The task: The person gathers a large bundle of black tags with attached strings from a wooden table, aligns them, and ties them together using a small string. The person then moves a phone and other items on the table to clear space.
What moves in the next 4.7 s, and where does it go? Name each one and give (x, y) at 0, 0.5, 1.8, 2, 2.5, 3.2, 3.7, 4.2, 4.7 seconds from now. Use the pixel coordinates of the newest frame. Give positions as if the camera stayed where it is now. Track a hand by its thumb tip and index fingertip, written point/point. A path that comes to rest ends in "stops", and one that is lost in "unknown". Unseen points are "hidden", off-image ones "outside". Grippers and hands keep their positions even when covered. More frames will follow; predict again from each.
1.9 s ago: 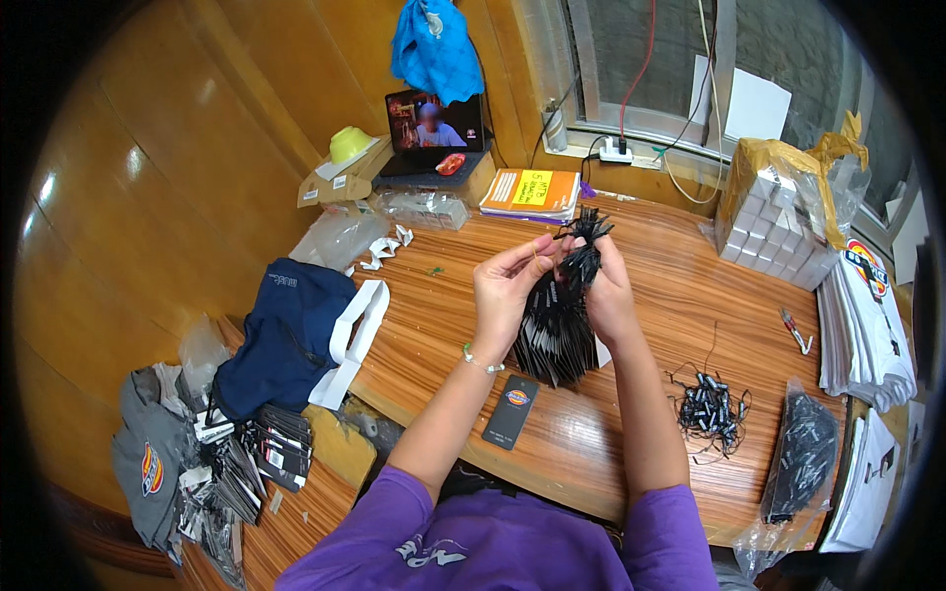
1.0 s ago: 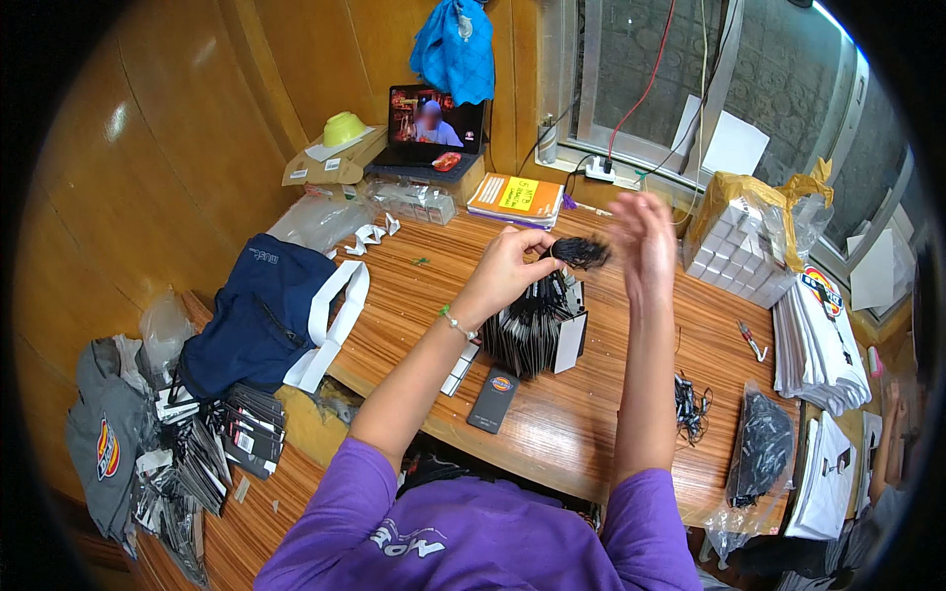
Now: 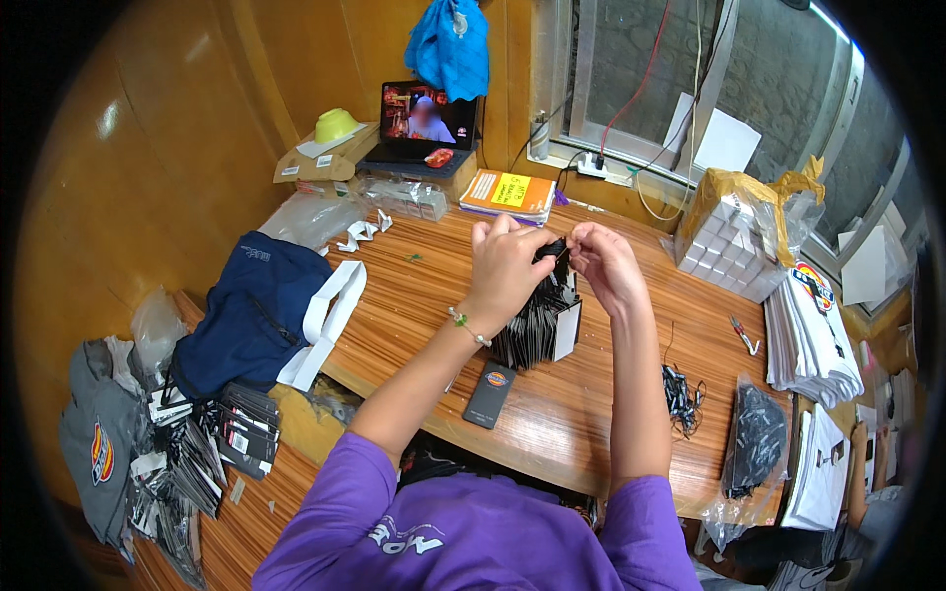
bundle of black tags with strings: (535, 318) (530, 308) (533, 308) (534, 310) (539, 304) (542, 300) (544, 302) (540, 310) (536, 312)
left hand: (554, 259)/(549, 245) (542, 243)/(546, 233) (529, 223)/(524, 230) (534, 238)/(524, 243) (537, 234)/(527, 240) (597, 192)/(578, 186) (549, 219)/(550, 203) (549, 256)/(551, 253) (546, 256)/(551, 256)
right hand: (579, 231)/(574, 237) (581, 237)/(583, 247) (565, 243)/(576, 246) (569, 236)/(583, 260) (602, 226)/(587, 231) (548, 256)/(555, 237) (561, 252)/(565, 243) (553, 263)/(555, 241) (549, 270)/(549, 251)

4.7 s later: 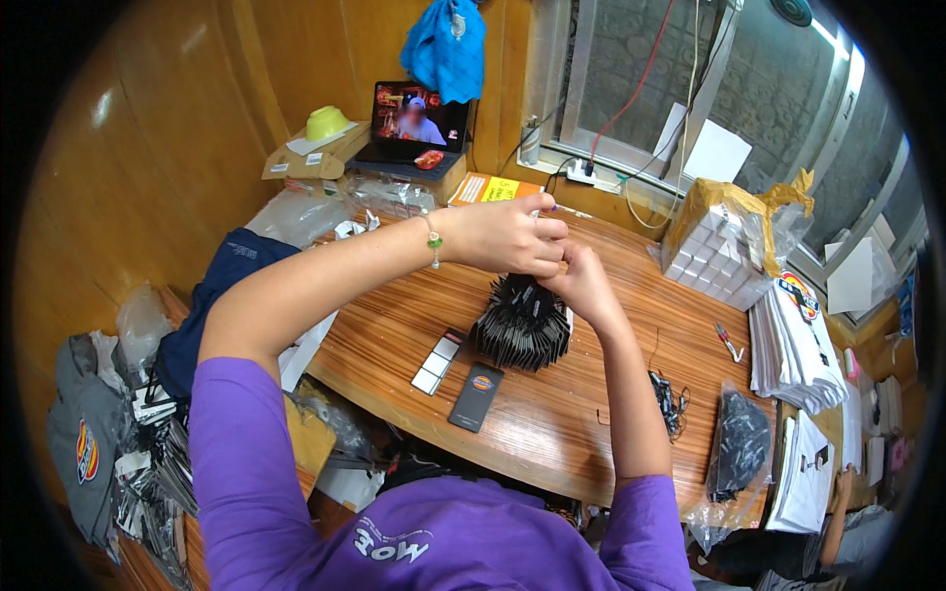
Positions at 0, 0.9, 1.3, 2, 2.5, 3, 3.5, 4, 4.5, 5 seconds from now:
bundle of black tags with strings: (523, 318) (532, 324) (536, 325) (541, 325) stops
left hand: (534, 262)/(540, 262) (525, 291)/(513, 284) (519, 305)/(513, 289) (523, 316)/(522, 299) (514, 316)/(518, 294) (517, 302)/(520, 284) (517, 296)/(522, 285) (523, 306)/(531, 294) (518, 298)/(528, 288) (518, 290)/(541, 282)
right hand: (537, 276)/(538, 257) (552, 279)/(553, 270) (558, 263)/(562, 256) (565, 256)/(567, 249) (576, 268)/(572, 249) (567, 287)/(552, 272) (588, 283)/(581, 268) (575, 281)/(574, 267) (576, 282)/(565, 272) (571, 275)/(566, 270)

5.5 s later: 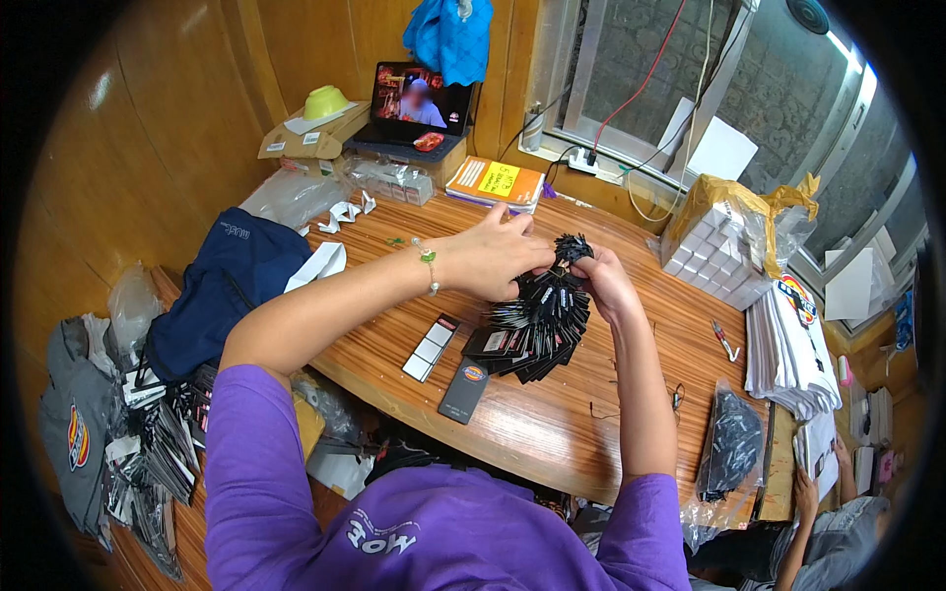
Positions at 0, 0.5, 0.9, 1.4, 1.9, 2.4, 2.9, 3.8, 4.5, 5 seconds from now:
bundle of black tags with strings: (540, 318) (541, 316) (538, 317) (536, 311) (536, 309) (503, 231) (180, 451) (208, 428) (219, 435) (219, 435)
left hand: (510, 281)/(533, 269) (506, 280)/(533, 265) (505, 278)/(532, 265) (556, 277)/(554, 258) (576, 246)/(578, 236) (499, 122)/(509, 111) unknown
right hand: (569, 259)/(571, 261) (571, 259)/(570, 261) (576, 253)/(580, 253) (576, 229)/(567, 200) (585, 179)/(585, 168) (641, 221)/(641, 213) (603, 231)/(598, 228) (683, 366)/(664, 351) (722, 484)/(741, 469) (758, 513)/(760, 522)

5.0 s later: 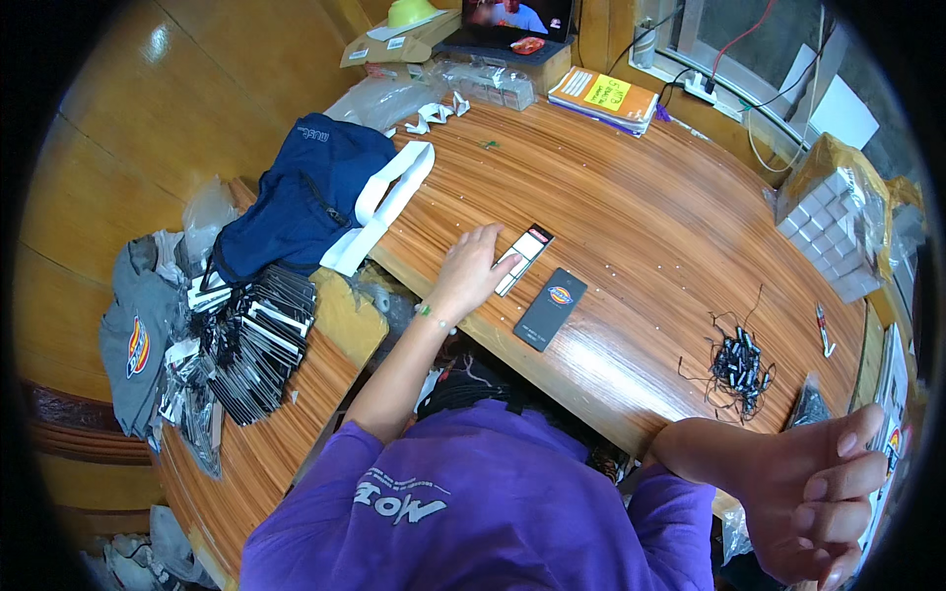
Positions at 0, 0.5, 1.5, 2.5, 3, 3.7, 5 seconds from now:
stack of white label tags: (522, 259) (528, 252) (739, 365) (789, 397) (779, 392) (764, 385) (753, 257)
stack of dark gray Dickies logo tags: (550, 309) (550, 309) (550, 309) (555, 309) (543, 309) (424, 224) (378, 237)
left hand: (518, 261)/(501, 229) (526, 269)/(519, 243) (557, 309)/(555, 259) (559, 324)/(541, 281) (538, 323)/(544, 283) (416, 209)/(444, 205) (369, 218)/(392, 201)

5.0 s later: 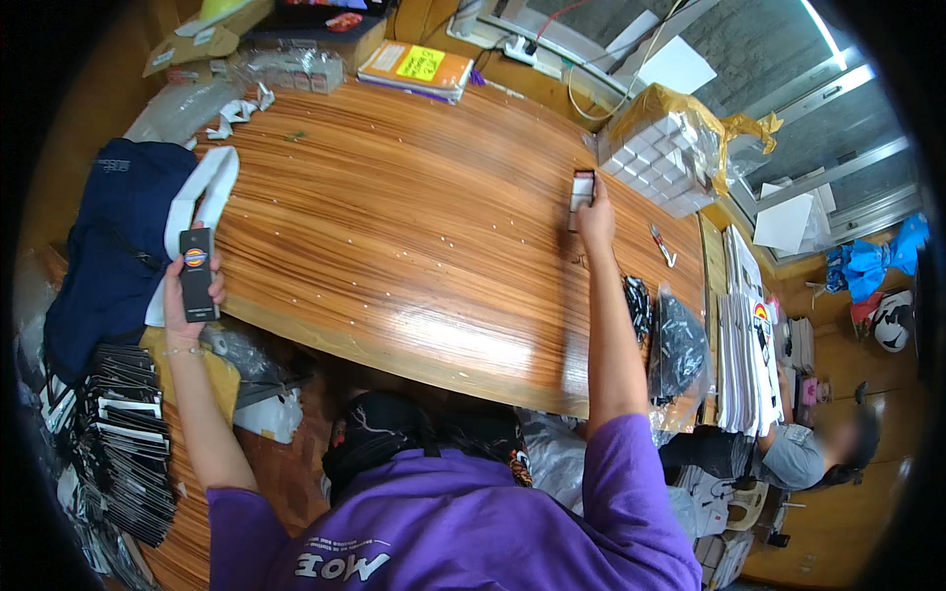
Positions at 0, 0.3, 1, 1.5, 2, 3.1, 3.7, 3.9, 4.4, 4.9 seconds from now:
stack of white label tags: (582, 199) (507, 213) (467, 280) (502, 225) (587, 172) (507, 117) (446, 152) (471, 110) (513, 179) (327, 293)
left hand: (185, 254)/(204, 226) (189, 250)/(210, 222) (186, 247)/(209, 216) (189, 253)/(206, 220) (186, 260)/(200, 229) (185, 285)/(195, 252) (194, 270)/(214, 240) (195, 258)/(215, 226) (206, 251)/(226, 219) (201, 243)/(221, 215)
right hand: (582, 207)/(592, 178) (518, 216)/(511, 183) (474, 286)/(482, 249) (505, 231)/(512, 199) (591, 171)/(592, 155) (515, 119)/(505, 104) (471, 145)/(456, 125) (476, 116)/(473, 97) (510, 181)/(516, 160) (363, 306)/(342, 271)

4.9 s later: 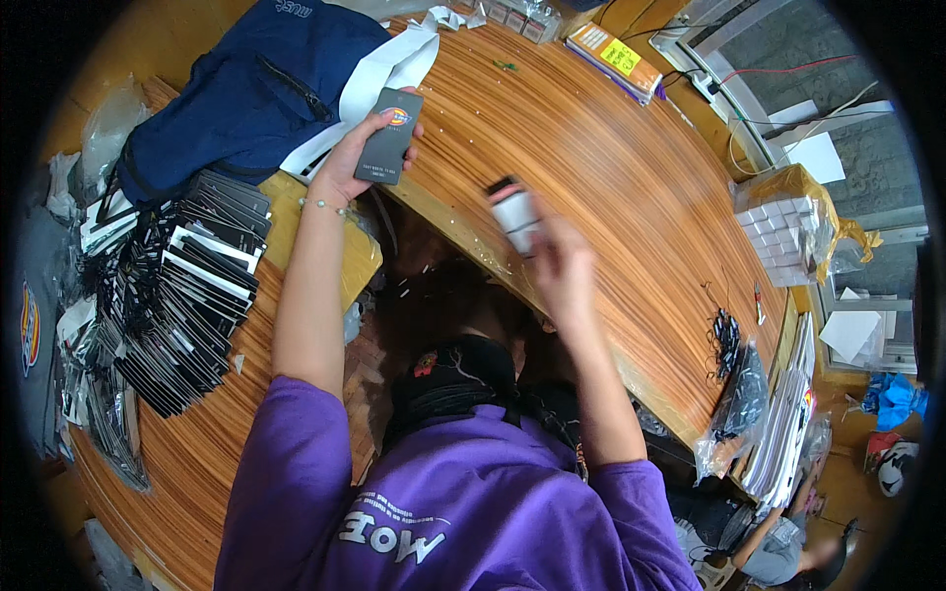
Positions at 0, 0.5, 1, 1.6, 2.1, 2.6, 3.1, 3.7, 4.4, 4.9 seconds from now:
stack of white label tags: (514, 216) (496, 230) (478, 186) (592, 95) (533, 88) (456, 128) (459, 175) (472, 165) (467, 186) (602, 178)
stack of dark gray Dickies logo tags: (387, 136) (387, 136) (388, 135) (385, 135) (374, 122) (371, 121) (360, 122) (350, 118) (353, 118) (379, 162)
left hand: (391, 111)/(414, 97) (389, 112)/(414, 98) (390, 110)/(416, 96) (386, 107)/(400, 91) (365, 96)/(374, 75) (358, 96)/(369, 73) (318, 94)/(364, 70) (310, 95)/(355, 66) (309, 94)/(363, 66) (378, 148)/(414, 144)
right hand: (544, 243)/(541, 202) (521, 251)/(528, 213) (500, 209)/(486, 175) (598, 101)/(600, 84) (537, 98)/(533, 75) (476, 125)/(456, 104) (496, 176)/(481, 150) (486, 184)/(464, 152) (480, 218)/(464, 186) (602, 187)/(607, 165)

